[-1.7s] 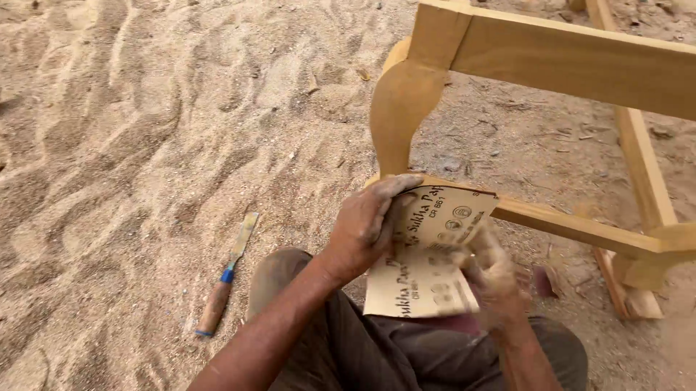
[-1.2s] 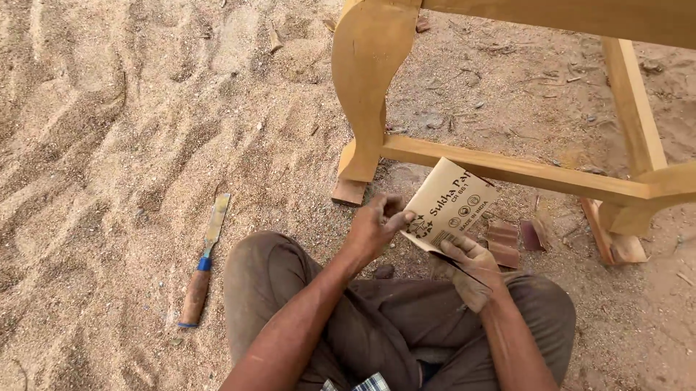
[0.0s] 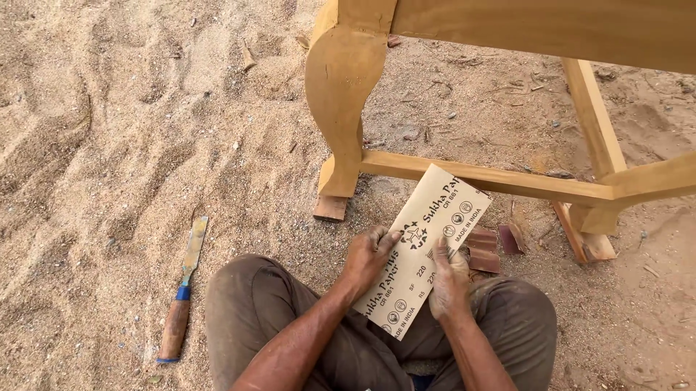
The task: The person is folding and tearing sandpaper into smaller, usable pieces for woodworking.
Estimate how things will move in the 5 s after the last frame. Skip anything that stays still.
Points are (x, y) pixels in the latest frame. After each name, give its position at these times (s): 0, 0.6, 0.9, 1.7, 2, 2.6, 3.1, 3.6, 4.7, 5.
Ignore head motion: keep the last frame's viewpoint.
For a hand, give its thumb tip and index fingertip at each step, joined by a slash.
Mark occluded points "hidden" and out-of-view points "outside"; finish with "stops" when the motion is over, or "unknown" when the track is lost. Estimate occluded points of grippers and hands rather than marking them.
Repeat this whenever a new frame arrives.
sandpaper sheet, maroon with printed beige back: (422, 250) (398, 280) (398, 280) (402, 284) (392, 282) (392, 279) (444, 240) (429, 263) (386, 315) (401, 307)
left hand: (401, 235)/(397, 246) (389, 214)/(386, 208) (397, 216)/(388, 210) (395, 215)/(399, 221) (380, 206)/(386, 213) (362, 196)/(370, 209) (407, 232)/(408, 243) (413, 256)/(406, 255) (395, 292)/(374, 286) (408, 286)/(389, 281)
right hand: (440, 240)/(428, 244) (450, 222)/(430, 214) (447, 224)/(434, 216) (448, 224)/(441, 222) (437, 224)/(429, 224) (408, 243)/(402, 240) (450, 240)/(447, 236) (443, 253)/(434, 246) (414, 286)/(402, 270) (431, 259)/(424, 258)

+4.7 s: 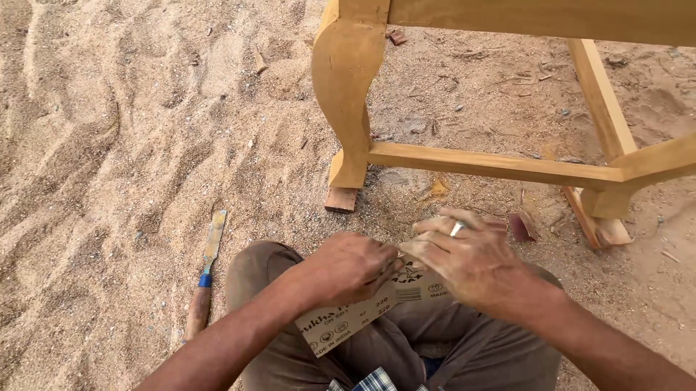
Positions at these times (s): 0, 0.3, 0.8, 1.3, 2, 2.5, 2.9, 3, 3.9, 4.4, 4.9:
sandpaper sheet, maroon with printed beige back: (394, 291) (409, 286) (405, 267) (447, 251) (465, 246) (495, 250) (440, 243) (440, 244) (445, 252) (440, 245) (443, 241)
left hand: (401, 268)/(382, 265) (415, 264)/(397, 260) (395, 250)/(384, 248) (418, 227)/(408, 225) (401, 248)/(389, 250) (342, 212)/(339, 210) (427, 228)/(418, 227) (424, 228)/(416, 225) (429, 233)/(429, 217) (384, 223)/(377, 220) (345, 181)/(339, 173)
right hand: (421, 264)/(408, 248) (437, 239)/(430, 238) (502, 220)/(493, 214) (461, 242)/(468, 234) (486, 226)/(474, 224) (520, 231)/(512, 221) (454, 228)/(439, 217) (454, 229)/(439, 217) (458, 238)/(453, 224) (458, 236)/(446, 229) (466, 231)/(459, 223)

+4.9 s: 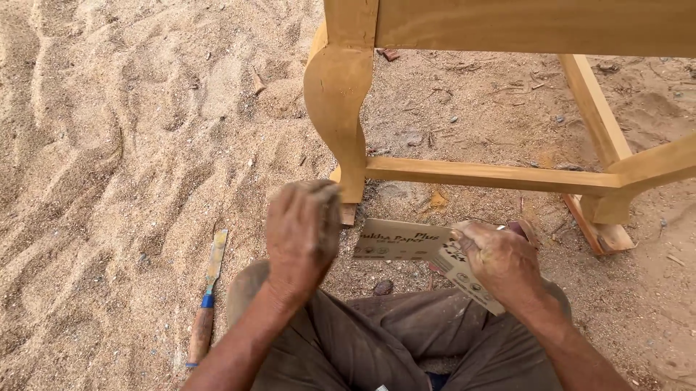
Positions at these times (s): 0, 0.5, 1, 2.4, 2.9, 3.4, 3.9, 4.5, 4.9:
sandpaper sheet, maroon with printed beige back: (440, 252) (417, 263) (395, 243) (424, 242) (424, 249) (423, 248) (430, 242) (422, 244) (412, 238)
left hand: (337, 197)/(332, 189) (395, 238)/(393, 236) (379, 225)/(372, 228) (451, 291)/(409, 213) (444, 278)/(418, 216) (441, 275)/(418, 218) (431, 254)/(424, 226) (367, 213)/(395, 218) (390, 218)/(389, 202)
right hand: (462, 240)/(455, 233) (425, 245)/(423, 237) (473, 236)/(466, 228) (453, 248)/(433, 221) (451, 252)/(438, 217) (441, 248)/(435, 209) (468, 221)/(454, 204) (454, 227)/(466, 215) (430, 236)/(422, 218)

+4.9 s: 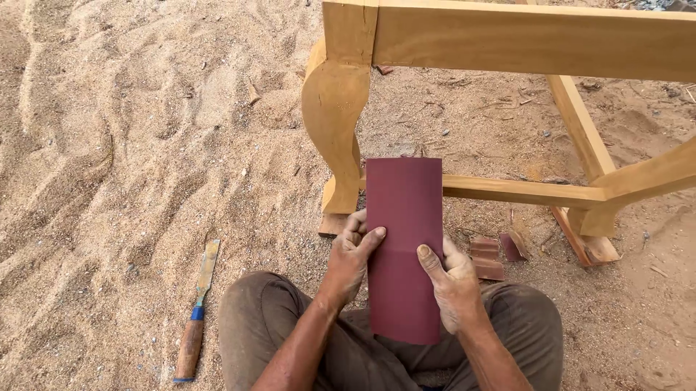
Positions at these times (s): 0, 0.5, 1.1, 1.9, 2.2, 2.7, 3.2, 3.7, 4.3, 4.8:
sandpaper sheet, maroon with printed beige back: (405, 250) (400, 240) (411, 266) (384, 236) (375, 227) (376, 235) (390, 246) (420, 243) (414, 276) (410, 309)
left hand: (382, 229)/(381, 213) (383, 237)/(385, 227) (402, 255)/(400, 235) (385, 232)/(365, 219) (374, 226)/(354, 214) (374, 228)/(357, 216) (384, 239)/(352, 200) (439, 302)/(413, 230) (370, 243)/(347, 204) (384, 270)/(380, 235)
right hand: (423, 249)/(415, 229) (436, 240)/(427, 229) (451, 207)/(441, 205) (420, 250)/(409, 241) (407, 261)/(398, 261) (420, 290)/(406, 292) (414, 285)/(440, 248) (441, 237)/(435, 211) (487, 236)/(460, 228) (453, 241)/(444, 246)

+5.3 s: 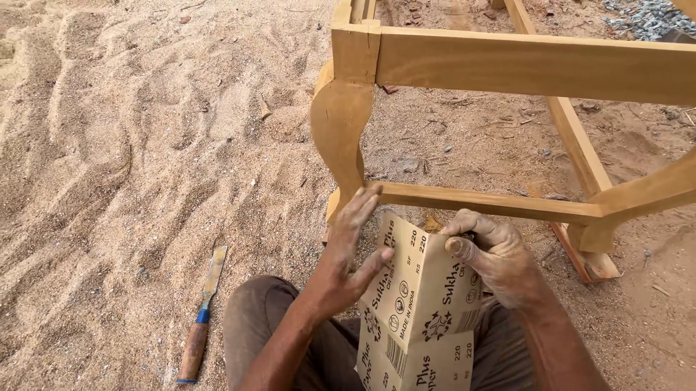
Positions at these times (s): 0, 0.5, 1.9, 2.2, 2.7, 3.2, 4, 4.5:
sandpaper sheet, maroon with printed beige back: (421, 315) (406, 329) (393, 282) (402, 284) (412, 275) (407, 250) (458, 230) (495, 231)
torn half sheet of sandpaper: hidden hidden hidden hidden hidden hidden (345, 233) (312, 220)
left hand: (390, 253)/(373, 197) (405, 256)/(398, 247) (328, 232)/(333, 219) (344, 234)/(348, 238) (343, 224)/(334, 218) (340, 222)/(337, 223) (317, 221)/(318, 227) (278, 215)/(281, 230)
right hand: (453, 244)/(442, 241) (432, 261)/(423, 247) (439, 259)/(430, 249) (440, 253)/(438, 245) (440, 266)/(439, 250) (450, 239)/(453, 241) (462, 236)/(467, 233) (496, 240)/(504, 235)

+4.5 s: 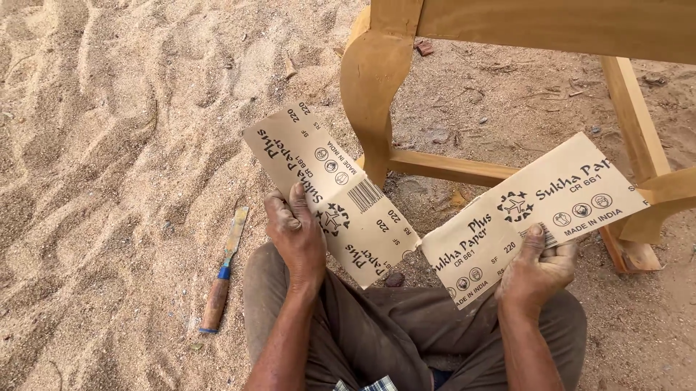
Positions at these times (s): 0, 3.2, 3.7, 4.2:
torn half sheet of sandpaper: (332, 195) (199, 204) stops
chisel with wooden handle and blue collar: (224, 272) (102, 249) (220, 199) (223, 196)
left hand: (296, 188)/(299, 204) (120, 237)/(117, 245) (230, 206)/(226, 205) (234, 200)/(224, 197)

